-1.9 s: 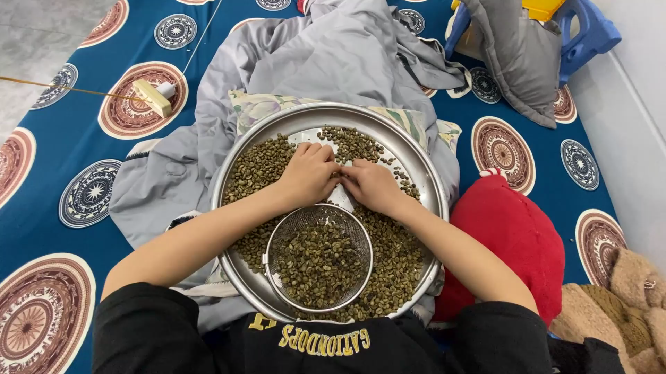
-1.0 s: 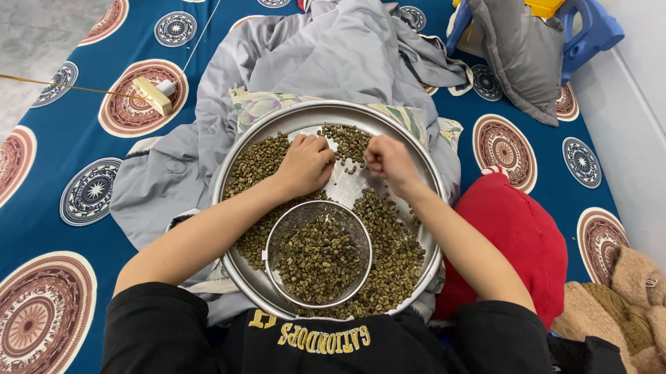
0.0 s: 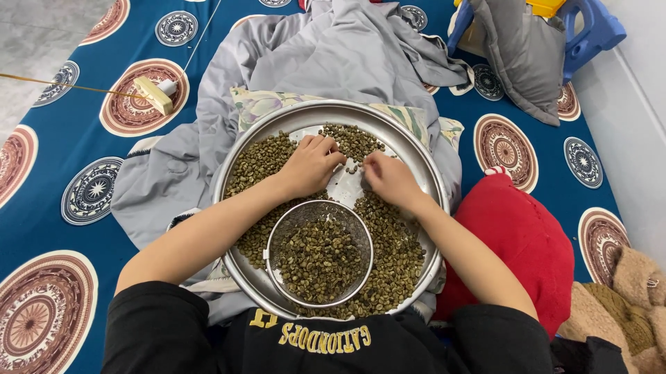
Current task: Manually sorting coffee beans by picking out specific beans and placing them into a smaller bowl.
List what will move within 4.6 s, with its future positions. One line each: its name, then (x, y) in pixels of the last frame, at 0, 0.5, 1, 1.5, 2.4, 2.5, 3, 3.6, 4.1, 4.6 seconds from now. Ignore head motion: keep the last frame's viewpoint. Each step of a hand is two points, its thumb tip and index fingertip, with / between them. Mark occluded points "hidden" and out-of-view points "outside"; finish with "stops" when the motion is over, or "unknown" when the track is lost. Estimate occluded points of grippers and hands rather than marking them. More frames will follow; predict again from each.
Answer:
small bunch of green coffee beans: (353, 144) (356, 144) (369, 148) (369, 144) (333, 132) (332, 132) (375, 147) stops
left hand: (338, 161)/(339, 161) (342, 162)/(342, 163) (363, 165)/(364, 161) (369, 162)/(364, 161) (387, 155)/(382, 152) (379, 153)/(375, 149) (371, 152)/(366, 152) (368, 150)/(365, 149) (364, 149)/(362, 146) (362, 145)/(358, 144)
right hand: (366, 170)/(367, 165) (387, 169)/(377, 169) (373, 171)/(375, 169) (374, 170)/(374, 168) (393, 142)/(383, 153) (384, 154)/(382, 158) (379, 163)/(377, 159) (379, 157)/(377, 154) (378, 155)/(378, 152) (405, 128)/(398, 126)

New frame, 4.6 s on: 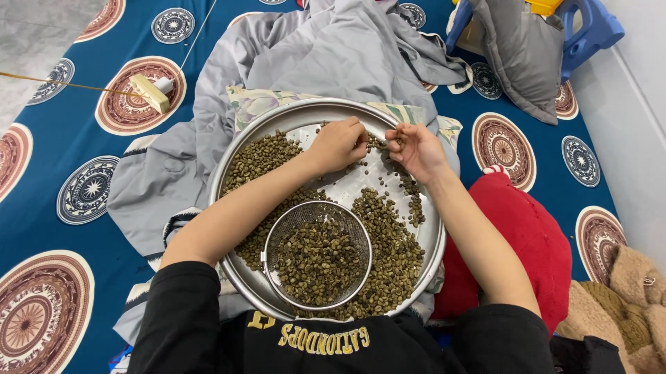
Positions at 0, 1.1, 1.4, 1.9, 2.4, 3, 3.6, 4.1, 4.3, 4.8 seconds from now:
small bunch of green coffee beans: (374, 144) (369, 158) (365, 145) (362, 149) (361, 150) (362, 150) (369, 146) (365, 148) (364, 148) (366, 142)
left hand: (362, 144)/(358, 143) (375, 142)/(371, 138) (355, 145)/(352, 143) stops
right hand: (405, 127)/(398, 125) (386, 125)/(378, 134) (373, 151)/(372, 147) (367, 146)/(367, 142) (365, 151)/(369, 146) (365, 146)/(368, 143) (406, 119)/(392, 126) (369, 152)/(364, 145) (367, 154)/(367, 149) (382, 144)/(375, 148)

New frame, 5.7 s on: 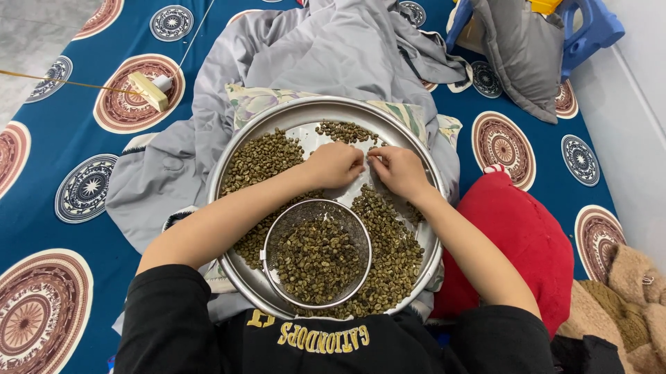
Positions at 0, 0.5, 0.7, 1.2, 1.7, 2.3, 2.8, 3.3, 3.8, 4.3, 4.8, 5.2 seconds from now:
left hand: (358, 170)/(356, 170) (348, 156)/(349, 155) (344, 152)/(346, 151) (348, 156)/(351, 157) (350, 152)/(349, 152) (355, 149)/(355, 149) (349, 155)/(350, 152) (346, 135)/(340, 138) (338, 134)/(345, 133) (336, 159)/(339, 156) (340, 159)/(339, 160) (342, 159)/(341, 158)
right hand: (374, 160)/(370, 156) (364, 153)/(366, 150) (379, 141)/(377, 148) (366, 163)/(362, 158) (363, 159)/(363, 154) (374, 139)/(364, 140) (364, 165)/(362, 159) (360, 171)/(354, 166) (375, 145)/(377, 152) (356, 169)/(349, 162) (352, 165)/(349, 157) (369, 142)/(365, 142)

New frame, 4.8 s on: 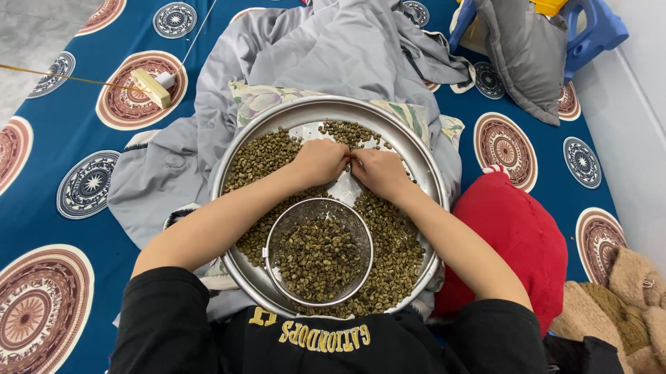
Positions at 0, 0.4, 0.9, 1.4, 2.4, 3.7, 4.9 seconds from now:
left hand: (343, 158)/(342, 159) (345, 158)/(344, 157) (344, 160)/(344, 159) (337, 155)/(338, 154) (337, 157)/(336, 155) (335, 152)/(335, 150) (338, 143)/(341, 150)
right hand: (355, 164)/(352, 156) (372, 141)/(368, 141) (360, 161)/(353, 155) (358, 164)/(357, 159) (352, 155)/(343, 147) (361, 151)/(357, 148) (367, 156)/(363, 153)

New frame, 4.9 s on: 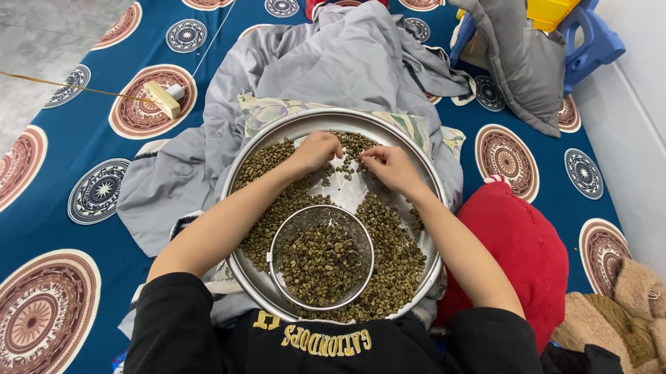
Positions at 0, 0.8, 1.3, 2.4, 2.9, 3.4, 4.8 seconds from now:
right hand: (365, 163)/(362, 160) (361, 164)/(361, 159) (373, 156)/(366, 161) (368, 158)/(362, 155) (369, 163)/(372, 162) (374, 139)/(368, 142) (369, 146)/(359, 149)

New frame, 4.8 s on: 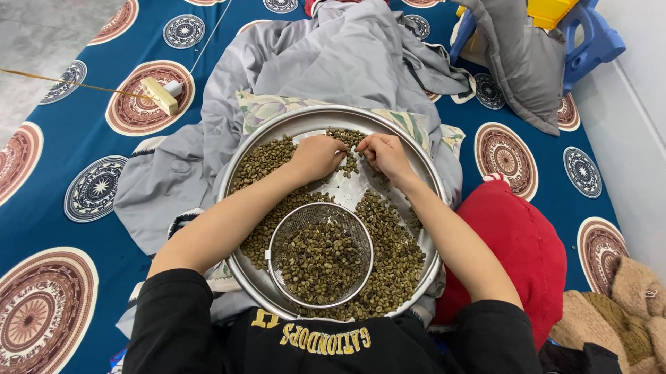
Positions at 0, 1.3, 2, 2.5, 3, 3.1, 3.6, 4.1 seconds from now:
left hand: (341, 153)/(343, 153) (334, 161)/(339, 165) (345, 150)/(342, 147) (334, 140)/(341, 143) (337, 142)/(338, 145) (343, 140)/(339, 136) (342, 148)/(344, 147) (336, 126)/(338, 129)
right hand: (369, 144)/(359, 146) (379, 143)/(374, 143) (372, 154)/(362, 151) (363, 156)/(352, 147) stops

